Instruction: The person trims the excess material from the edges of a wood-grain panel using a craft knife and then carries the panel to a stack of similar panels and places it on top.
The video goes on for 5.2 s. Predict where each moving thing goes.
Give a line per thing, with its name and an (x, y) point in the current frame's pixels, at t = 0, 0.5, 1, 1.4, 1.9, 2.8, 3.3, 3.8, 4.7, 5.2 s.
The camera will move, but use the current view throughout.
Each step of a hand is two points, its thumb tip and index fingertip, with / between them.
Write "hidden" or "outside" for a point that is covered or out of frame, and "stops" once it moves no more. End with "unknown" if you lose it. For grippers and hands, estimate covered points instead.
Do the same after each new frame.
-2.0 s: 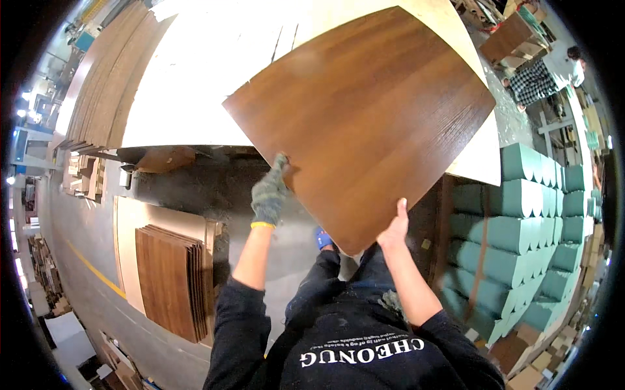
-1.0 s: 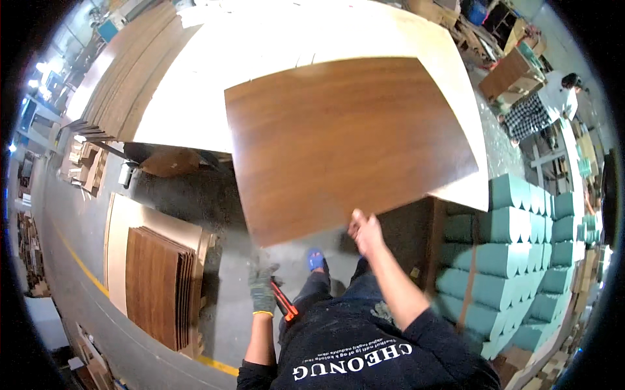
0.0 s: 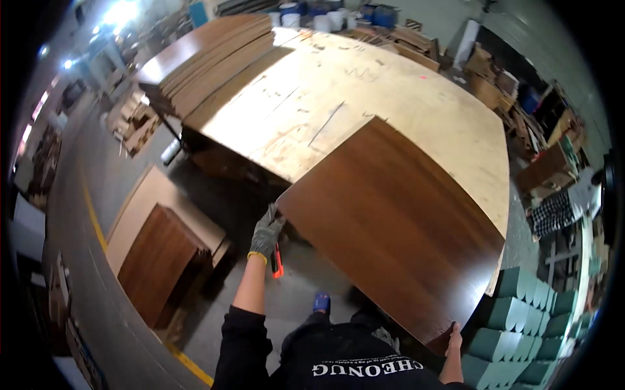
brown wood-grain panel: (402, 229) (396, 227) (403, 210) (399, 222) (398, 228) (414, 227) (434, 226) (424, 226) (417, 228) (419, 224)
orange craft knife: (276, 255) hidden hidden hidden hidden hidden hidden (289, 287) hidden hidden
left hand: (284, 221)/(279, 210) (287, 220)/(293, 194) (365, 288)/(374, 267) (353, 258)/(348, 244) (347, 328)/(344, 316) (318, 265)/(311, 260) (311, 251)/(310, 251) (299, 271)/(302, 263) (314, 256)/(328, 242) (317, 269)/(317, 249)
right hand: (456, 323)/(452, 331) (462, 323)/(455, 332) (415, 308)/(412, 308) (436, 292)/(433, 290) (417, 305)/(415, 303) (446, 301)/(447, 311) (447, 310)/(444, 320) (458, 315)/(456, 321) (459, 309)/(460, 320) (458, 309)/(457, 317)

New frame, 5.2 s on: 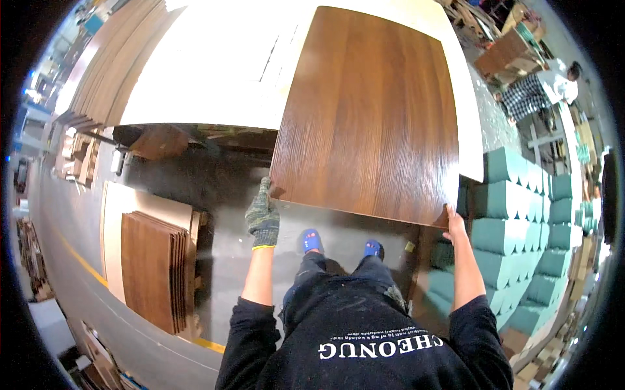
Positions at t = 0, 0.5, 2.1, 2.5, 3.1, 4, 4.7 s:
brown wood-grain panel: (369, 117) (367, 117) (375, 120) (377, 120) (363, 115) (368, 96) (426, 103)
orange craft knife: hidden hidden hidden (397, 260) (355, 309) (236, 191) hidden
left hand: (271, 202)/(263, 180) (308, 214)/(300, 196) (350, 233)/(341, 221) (421, 241)/(423, 233) (347, 287)/(349, 281) (239, 155)/(232, 141) (266, 159)/(267, 164)
right hand: (448, 204)/(450, 213) (447, 188)/(437, 191) (415, 176)/(417, 171) (415, 176)/(416, 169) (339, 197)/(331, 171) (366, 205)/(378, 179) (448, 205)/(447, 198)

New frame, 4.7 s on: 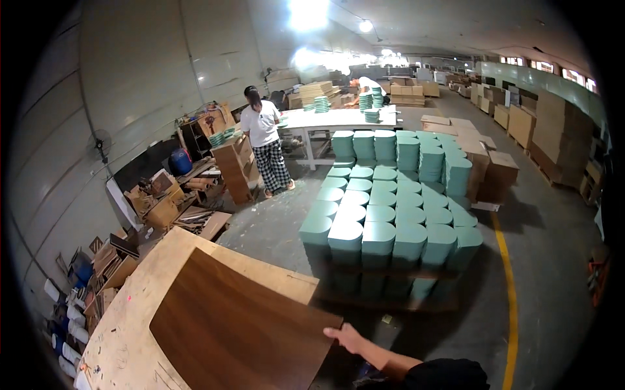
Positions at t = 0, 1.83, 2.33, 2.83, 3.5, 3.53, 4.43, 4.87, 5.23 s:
brown wood-grain panel: (239, 331) (311, 325) (301, 321) (268, 348) (252, 363) (253, 364) (253, 369) stops
right hand: (325, 330)/(321, 326) (436, 297)/(409, 298) (397, 286)/(386, 291) (317, 264)/(310, 269) (341, 385)/outside outside outside outside outside

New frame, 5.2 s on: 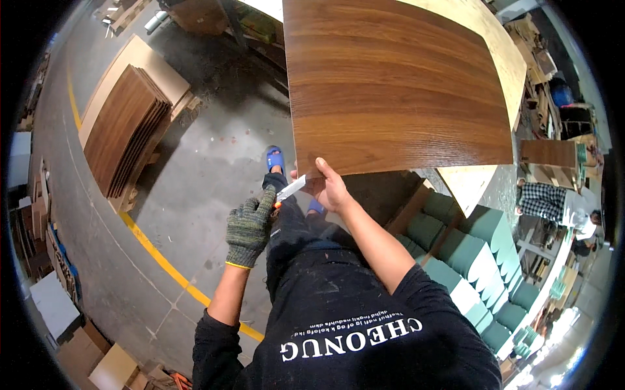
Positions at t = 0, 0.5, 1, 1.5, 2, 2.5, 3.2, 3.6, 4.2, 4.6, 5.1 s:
brown wood-grain panel: (393, 88) (393, 90) (394, 91) (390, 81) (383, 68) (406, 107) (414, 119) (418, 119) (432, 120) (434, 120) (444, 113)
orange craft knife: (275, 203) (278, 183) (272, 139) (267, 81) (270, 29) (265, 75) (285, 134) (275, 127) (292, 167) (300, 134) (340, 86)
left hand: (274, 212)/(270, 192) (273, 191)/(273, 169) (269, 148)/(266, 129) (264, 89)/(263, 70) (267, 32)/(264, 25) (265, 82)/(260, 71) (285, 145)/(277, 124) (278, 138)/(271, 119) (289, 175)/(286, 155) (289, 139)/(298, 120) (328, 87)/(339, 75)
right hand: (320, 157)/(298, 163) (317, 160)/(300, 164) (315, 161)/(298, 166) (316, 167)/(297, 170) (318, 177)/(301, 179) (386, 235)/(373, 233) (445, 227)/(446, 235) (451, 225)/(451, 231) (363, 179)/(353, 173) (356, 183)/(350, 179) (354, 188)/(351, 185)

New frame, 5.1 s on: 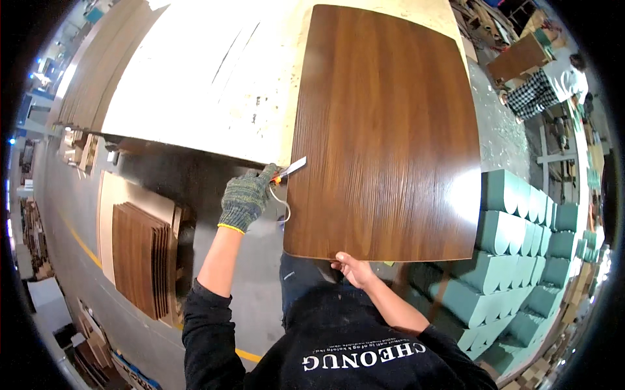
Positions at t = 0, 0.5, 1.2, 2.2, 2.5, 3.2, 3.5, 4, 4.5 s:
brown wood-grain panel: (386, 136) (384, 133) (372, 157) (362, 152) (359, 148) (344, 148) (346, 152) (350, 153) (357, 153)
orange craft knife: (276, 178) (289, 94) (286, 218) (232, 160) (211, 136) (227, 228) (227, 230) (272, 257) (259, 262)
left hand: (267, 188)/(270, 167) (285, 100)/(285, 89) (288, 231)/(279, 208) (235, 166)/(225, 157) (213, 139)/(205, 134) (233, 234)/(220, 227) (233, 236)/(220, 230) (277, 267)/(259, 256) (264, 269)/(247, 258)
right hand: (340, 254)/(337, 250) (336, 260)/(336, 253) (426, 278)/(423, 268) (440, 265)/(449, 263) (445, 267)/(453, 268) (322, 259)/(316, 262) (311, 208)/(306, 208) (297, 226)/(297, 219) (302, 230)/(303, 220)

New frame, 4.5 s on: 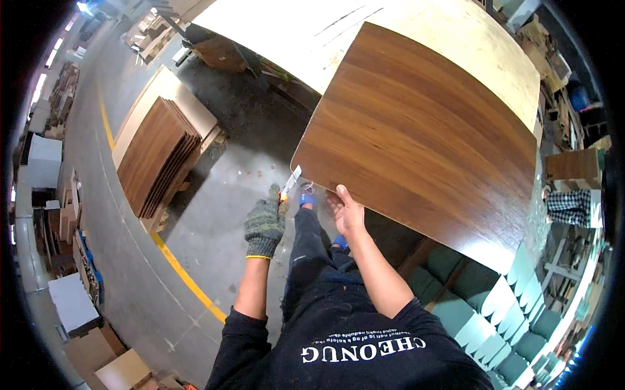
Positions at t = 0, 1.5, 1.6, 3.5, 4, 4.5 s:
brown wood-grain panel: (422, 144) (429, 145) (429, 146) (436, 172) (436, 168) (440, 168)
orange craft knife: (283, 195) (328, 90) (329, 86) (255, 160) (277, 152) (305, 142)
left hand: (285, 204)/(274, 187) (327, 95)/(323, 85) (328, 94)/(324, 85) (243, 158)/(235, 156) (289, 207)/(291, 194) (315, 138)/(329, 123)
right hand: (340, 187)/(343, 181) (364, 227)/(365, 217) (363, 230)/(365, 222) (423, 269)/(436, 263) (435, 270)/(442, 267) (436, 272)/(442, 267)

